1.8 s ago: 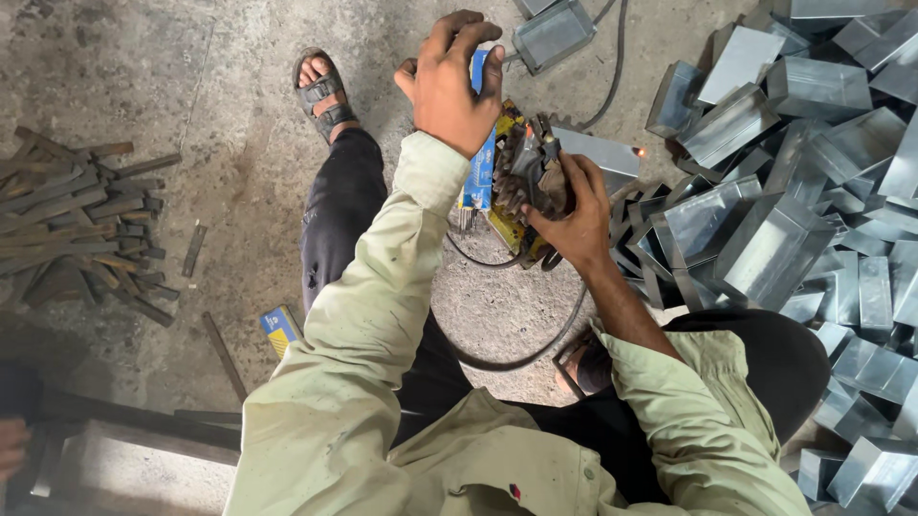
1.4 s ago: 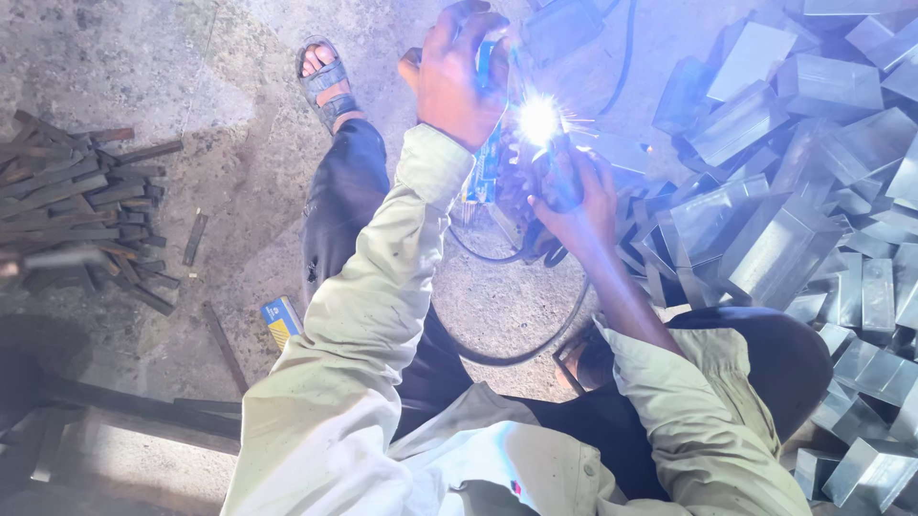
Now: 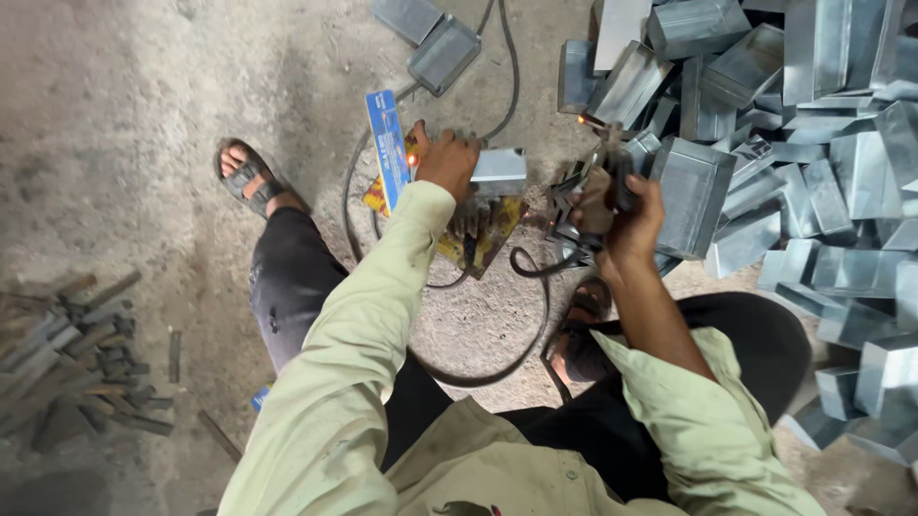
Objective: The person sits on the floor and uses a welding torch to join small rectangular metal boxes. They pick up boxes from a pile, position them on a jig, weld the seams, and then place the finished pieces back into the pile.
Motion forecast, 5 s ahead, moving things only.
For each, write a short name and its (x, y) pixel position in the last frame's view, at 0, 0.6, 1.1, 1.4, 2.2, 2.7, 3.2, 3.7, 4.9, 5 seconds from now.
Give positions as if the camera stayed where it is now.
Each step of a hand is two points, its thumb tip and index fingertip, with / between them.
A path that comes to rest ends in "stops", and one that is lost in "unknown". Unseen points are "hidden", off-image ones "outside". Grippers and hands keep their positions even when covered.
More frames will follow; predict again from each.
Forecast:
welding electrode holder with cable: (608, 179) (715, 146) (763, 121) (675, 133) (524, 174) (517, 175) (520, 170) (519, 166) (441, 163) (425, 165)
rectangular sheet metal box: (638, 155) (638, 155) (594, 173) (452, 207) (441, 153) (439, 146) (438, 148) (434, 144) (446, 147) (449, 144)
left hand: (471, 183)/(475, 146) (590, 77)/(576, 71) (604, 154)/(612, 117) (423, 177)/(437, 144) (446, 149)/(449, 127) (464, 197)/(454, 170) (459, 198)/(455, 188) (462, 200)/(456, 195) (453, 184)/(477, 173) (448, 191)/(478, 173)
right hand: (636, 177)/(598, 168) (761, 162)/(713, 138) (832, 105)/(754, 91) (711, 105)/(675, 111) (496, 198)/(533, 161) (497, 202)/(533, 148) (498, 198)/(534, 146) (499, 199)/(528, 147) (440, 202)/(446, 140) (426, 202)/(425, 142)

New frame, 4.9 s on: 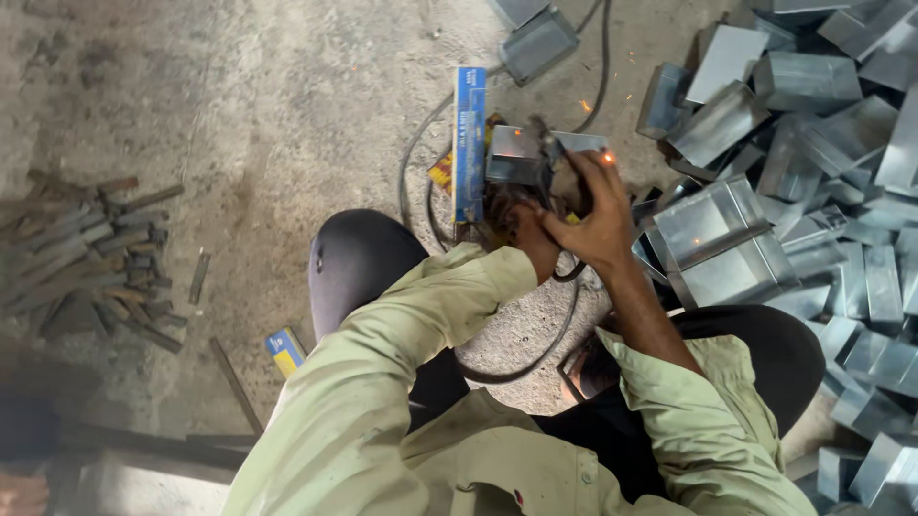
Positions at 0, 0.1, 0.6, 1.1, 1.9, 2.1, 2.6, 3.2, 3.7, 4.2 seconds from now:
welding electrode holder with cable: (559, 175) (543, 173) (533, 177) (532, 176) (700, 176) (677, 180) (651, 183) (639, 181) (639, 177) (622, 165)
rectangular sheet metal box: (545, 158) (547, 155) (552, 154) (552, 147) (558, 162) (541, 149) (564, 155) stops
left hand: (541, 196)/(566, 191) (532, 200)/(565, 191) (528, 203)/(562, 190) (542, 208)/(563, 201) (559, 140)/(566, 124) (534, 188)/(543, 177) (548, 130)/(568, 126) (551, 71)/(560, 55) (553, 63)/(563, 56) outside
right hand: (545, 212)/(573, 154) (531, 209)/(551, 150) (521, 212)/(538, 158) (521, 206)/(537, 161) (699, 190)/(718, 167) (673, 189)/(699, 163) (613, 196)/(674, 166) (604, 202)/(657, 168) (604, 200)/(656, 169) (586, 185)/(639, 151)

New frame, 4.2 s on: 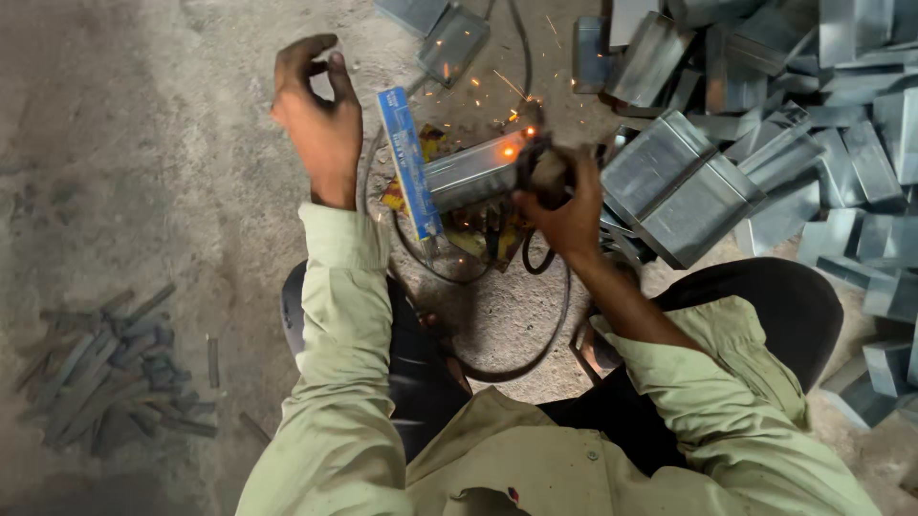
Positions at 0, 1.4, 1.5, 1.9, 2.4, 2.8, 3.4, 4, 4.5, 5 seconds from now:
welding electrode holder with cable: (545, 169) (499, 192) (496, 193) (644, 147) (708, 172) (735, 152) (689, 164) (575, 185) stops
rectangular sheet metal box: (475, 172) (475, 172) (475, 172) (524, 173) hidden hidden hidden hidden hidden hidden
rectangular sheet metal box: (654, 165) (654, 165) (654, 165) (654, 165) (654, 165) (673, 155) (548, 153) (502, 174) (492, 166) (491, 166)
right hand: (518, 196)/(557, 151) (472, 237)/(482, 186) (487, 222)/(507, 169) (623, 170)/(666, 134) (715, 165)/(738, 145) (759, 161)/(762, 135) (708, 159)/(712, 141) (563, 207)/(592, 167) stops

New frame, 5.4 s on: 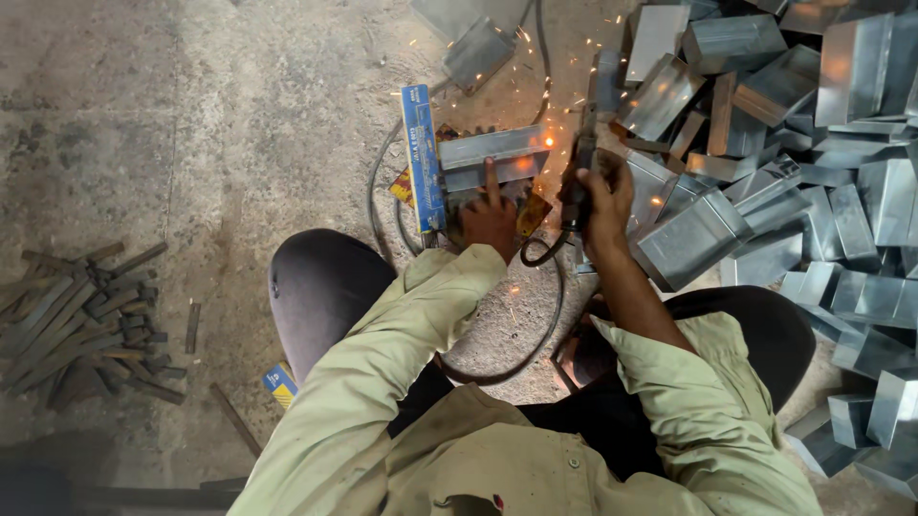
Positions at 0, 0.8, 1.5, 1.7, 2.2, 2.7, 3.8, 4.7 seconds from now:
welding electrode holder with cable: (579, 172) (471, 194) (482, 191) (545, 158) (600, 155) (527, 165) (574, 163) (552, 162)
left hand: (505, 213)/(501, 200) (502, 223)/(492, 203) (524, 224)/(512, 204) (525, 209)/(511, 189) (500, 180)/(496, 162) (516, 197)/(501, 157) (473, 137)/(483, 119) (349, 62)/(357, 42)
right hand: (577, 177)/(594, 155) (472, 226)/(474, 177) (474, 212)/(488, 169) (526, 184)/(554, 137) (592, 176)/(619, 136) (518, 198)/(544, 145) (549, 190)/(589, 149) (533, 191)/(562, 144)

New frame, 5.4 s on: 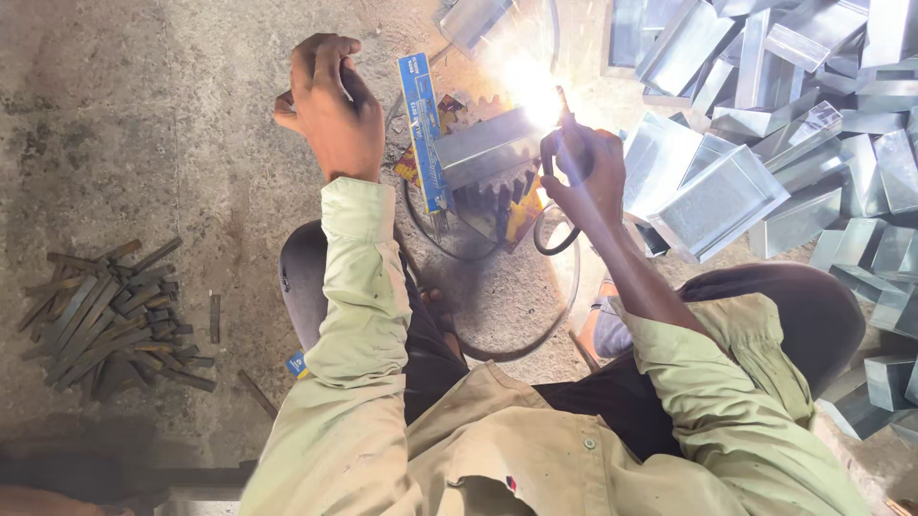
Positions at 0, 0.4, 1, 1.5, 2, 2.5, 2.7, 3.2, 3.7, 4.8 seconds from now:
welding electrode holder with cable: (569, 148) (576, 138) (502, 181) (498, 182) (493, 178) (609, 149) (608, 160) (663, 163) (703, 173) (704, 148)
rectangular sheet metal box: (491, 148) (491, 148) (491, 148) (491, 148) (491, 148) (491, 148) (516, 140) (544, 129) hidden hidden
rectangular sheet metal box: (719, 204) (719, 204) (719, 204) (719, 204) (719, 204) (719, 204) (719, 204) (719, 204) (719, 204) (548, 115)
left hand: (342, 64)/(354, 46) (330, 71)/(342, 50) (298, 86)/(295, 68) (305, 95)/(299, 81) (304, 98)/(303, 82) (404, 94)/(389, 70) (528, 146)/(508, 94) (502, 148)/(505, 114) outside (521, 142)/(541, 92)
right hand: (545, 182)/(574, 126) (555, 165)/(592, 118) (494, 212)/(504, 157) (494, 216)/(498, 158) (494, 213)/(500, 158) (639, 138)/(608, 128) (626, 158)/(608, 133) (676, 175)/(667, 138) (715, 167)/(712, 146) (710, 156)/(711, 124)

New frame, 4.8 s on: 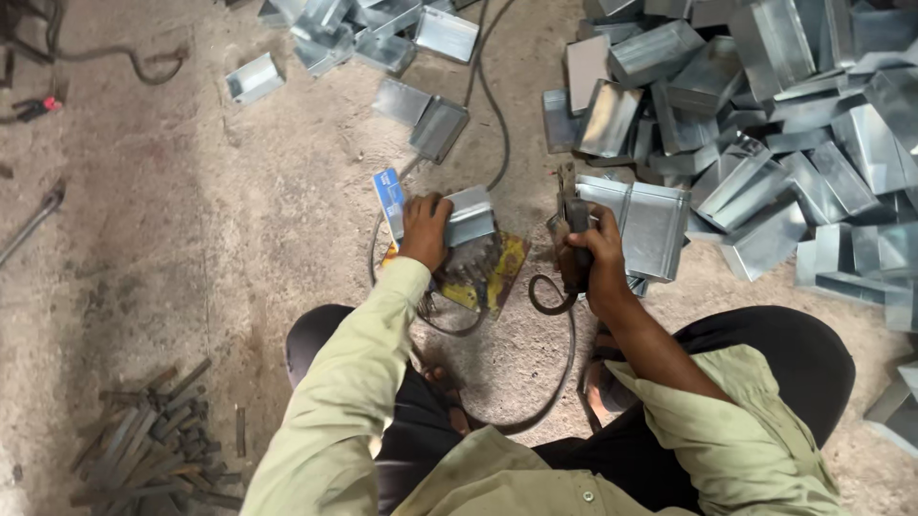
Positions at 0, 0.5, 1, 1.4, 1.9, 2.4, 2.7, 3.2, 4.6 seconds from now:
welding electrode holder with cable: (572, 229) (506, 241) (508, 241) (503, 240) (507, 232) (505, 233) (503, 235) (508, 235) (579, 215)
rectangular sheet metal box: (456, 218) (437, 227) (439, 229) (440, 227) (439, 225) (442, 228) (441, 228) (442, 227) (452, 226)
left hand: (444, 240)/(449, 200) (453, 266)/(447, 226) (464, 263)/(454, 256) (466, 270)/(455, 263) (478, 284)/(453, 265) (465, 262)/(457, 258) (466, 267)/(458, 264) (470, 267)/(458, 260) (431, 314)/(432, 314)
right hand: (574, 236)/(577, 208) (496, 268)/(513, 219) (495, 268)/(509, 222) (497, 265)/(512, 220) (505, 257)/(523, 218) (503, 260)/(510, 216) (499, 260)/(509, 219) (500, 260)/(508, 215) (577, 208)/(577, 189)

